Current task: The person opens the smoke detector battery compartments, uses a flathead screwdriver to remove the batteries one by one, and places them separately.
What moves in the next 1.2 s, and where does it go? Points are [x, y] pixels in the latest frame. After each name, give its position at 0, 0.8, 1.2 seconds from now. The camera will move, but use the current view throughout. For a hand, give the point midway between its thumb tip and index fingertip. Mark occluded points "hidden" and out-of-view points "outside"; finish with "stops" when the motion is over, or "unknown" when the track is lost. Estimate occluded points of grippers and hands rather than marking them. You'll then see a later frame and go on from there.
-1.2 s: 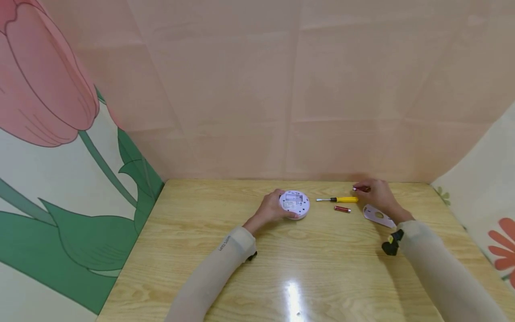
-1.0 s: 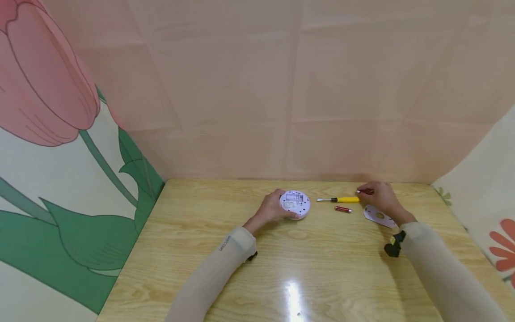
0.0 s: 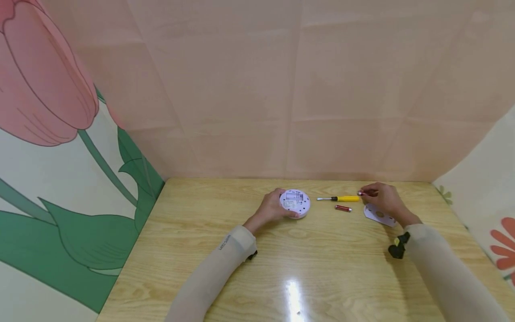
right hand: [372, 194] [380, 195] [383, 201]

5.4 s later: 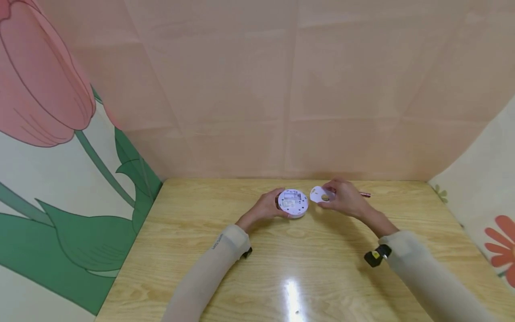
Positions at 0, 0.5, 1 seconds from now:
white smoke detector back cover: [322, 196] [313, 194] [304, 196]
right hand: [331, 198] [322, 197] [314, 198]

